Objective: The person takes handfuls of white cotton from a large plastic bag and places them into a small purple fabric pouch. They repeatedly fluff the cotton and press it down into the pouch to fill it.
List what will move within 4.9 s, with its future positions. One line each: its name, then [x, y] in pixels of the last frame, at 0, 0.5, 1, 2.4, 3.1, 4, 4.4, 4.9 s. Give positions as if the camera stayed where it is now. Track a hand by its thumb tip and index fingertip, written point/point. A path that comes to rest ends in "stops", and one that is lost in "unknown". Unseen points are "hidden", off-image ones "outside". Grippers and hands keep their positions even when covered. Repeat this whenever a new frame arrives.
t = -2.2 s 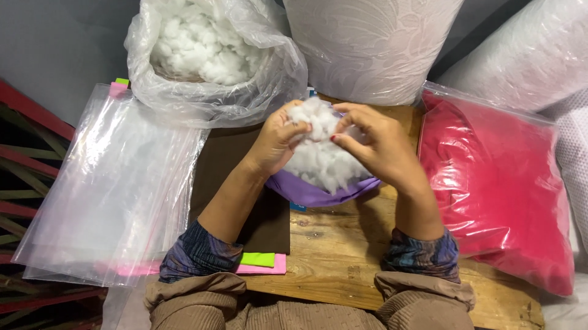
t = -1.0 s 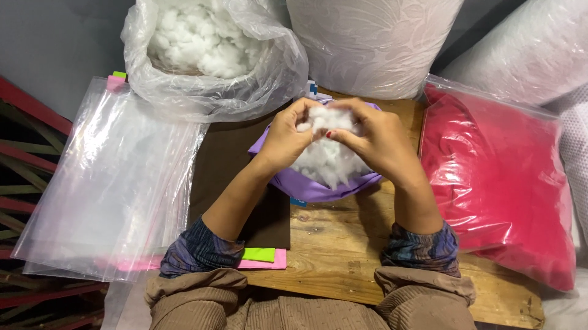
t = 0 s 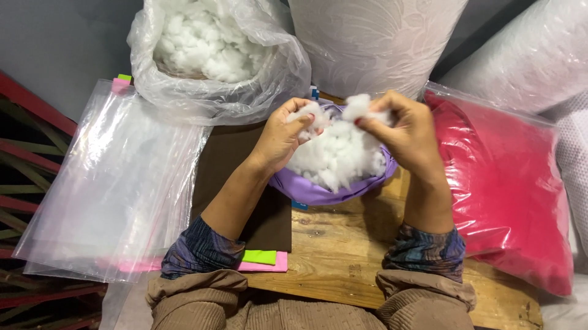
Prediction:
white cotton stuffing: [334, 133] [314, 130] [331, 131] [338, 148] [338, 139] [342, 141] [345, 149] [333, 150]
left hand: [314, 117]/[315, 106] [307, 114]/[312, 93] [314, 114]/[320, 100] [328, 176]/[330, 154] [321, 129]/[318, 133] [309, 132]/[311, 119] [325, 169]/[334, 157] [328, 151]/[331, 128]
right hand: [357, 122]/[370, 115] [316, 150]/[312, 126] [347, 135]/[346, 126] [358, 147]/[354, 128] [348, 146]/[347, 115] [385, 107]/[386, 110] [382, 141]/[391, 137] [342, 156]/[344, 151]

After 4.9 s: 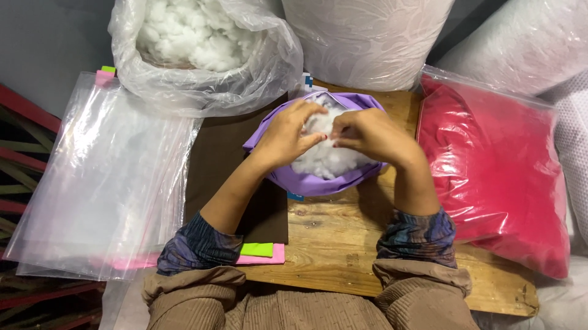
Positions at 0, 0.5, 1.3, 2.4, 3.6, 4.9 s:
white cotton stuffing: [327, 139] [327, 134] [332, 130] [331, 115] [332, 142] [318, 140]
left hand: [322, 140]/[324, 116] [313, 123]/[314, 103] [299, 113]/[304, 95] [331, 122]/[327, 97] [322, 138]/[329, 118] [306, 134]/[307, 109]
right hand: [337, 145]/[338, 139] [338, 134]/[340, 124] [370, 112]/[374, 82] [343, 96]/[351, 99] [351, 128]/[349, 110] [318, 128]/[318, 112]

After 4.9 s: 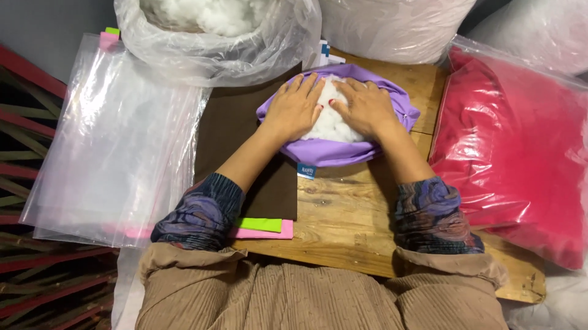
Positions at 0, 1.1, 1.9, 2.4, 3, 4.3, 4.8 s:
white cotton stuffing: [331, 115] [331, 134] stops
handful of white cotton: hidden hidden [219, 7] [254, 8] [311, 64] [318, 73] [337, 97]
left hand: [320, 107]/[322, 81] [203, 13]/outside outside [229, 2]/[239, 9] [319, 75]/[315, 48] [323, 94]/[326, 71] [320, 112]/[330, 90]
right hand: [332, 101]/[333, 84] [234, 49]/[222, 22] outside/[234, 6] [269, 29]/[268, 27] [345, 111]/[338, 109] [399, 79]/[401, 60] [368, 108]/[372, 94]

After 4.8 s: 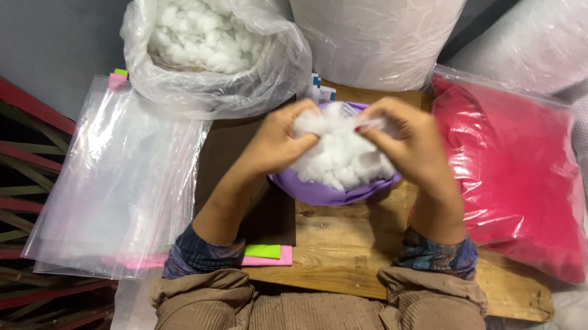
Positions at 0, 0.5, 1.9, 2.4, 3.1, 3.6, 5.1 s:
purple fabric pouch: [335, 161] [335, 161] [335, 161] [335, 161] [335, 161] [346, 151] [313, 175]
white cotton stuffing: [340, 160] [340, 160] [342, 146] [334, 147] [330, 147] [327, 142] [281, 129]
handful of white cotton: [329, 124] [289, 105] hidden hidden hidden hidden hidden
left hand: [314, 137]/[322, 118] [293, 122]/[295, 102] [328, 150]/[327, 136] [323, 151]/[322, 138] [350, 157]/[354, 141] [345, 158]/[350, 138] [293, 118]/[282, 102]
right hand: [358, 132]/[360, 120] [321, 154]/[311, 138] [380, 160]/[367, 132] [363, 164]/[344, 142] [422, 155]/[420, 141] [447, 150]/[446, 143] [292, 161]/[293, 152]

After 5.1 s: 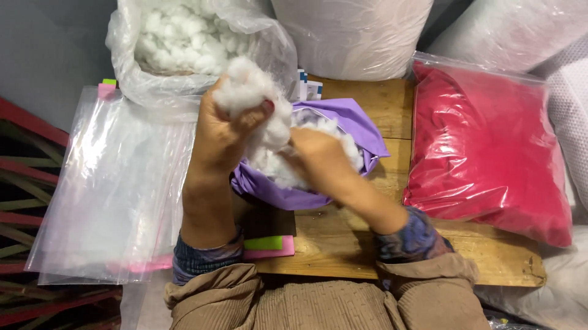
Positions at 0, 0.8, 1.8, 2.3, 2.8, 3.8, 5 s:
white cotton stuffing: [271, 124] [314, 143] [316, 145] [303, 147] [310, 148] [303, 150] [313, 147]
left hand: [280, 106]/[268, 93] [323, 156]/[328, 129] [308, 149]/[305, 116] [289, 146]/[284, 112] [297, 148]/[295, 111] [308, 147]/[295, 125] [301, 141]/[294, 122]
right hand: [284, 153]/[284, 144] [328, 142]/[320, 124] [348, 128]/[350, 122] [318, 143]/[307, 107] [340, 130]/[341, 114] [320, 153]/[310, 141] [356, 130]/[366, 130]

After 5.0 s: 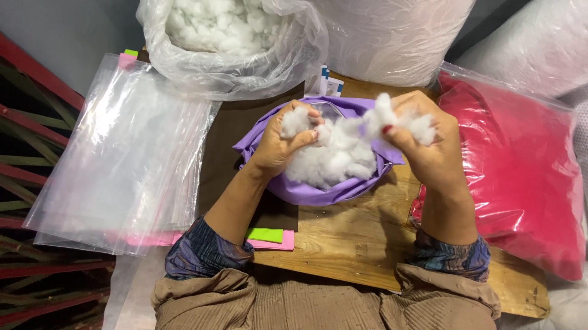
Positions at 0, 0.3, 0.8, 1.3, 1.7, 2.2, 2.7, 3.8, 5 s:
white cotton stuffing: [333, 142] [321, 140] [333, 142] [316, 138] [329, 141] [332, 138] [327, 136] [333, 140] [333, 140]
left hand: [320, 135]/[316, 114] [316, 130]/[316, 107] [310, 137]/[321, 109] [301, 138]/[304, 105] [295, 135]/[313, 110] [320, 136]/[312, 129] [313, 129]/[308, 119] [316, 129]/[313, 120] [305, 117]/[294, 109]
right hand: [381, 129]/[392, 131] [332, 153]/[344, 150] [378, 135]/[391, 117] [323, 150]/[320, 116] [357, 132]/[364, 124] [344, 133]/[353, 127] [332, 139]/[335, 106] [349, 125]/[351, 120] [363, 133]/[370, 112]

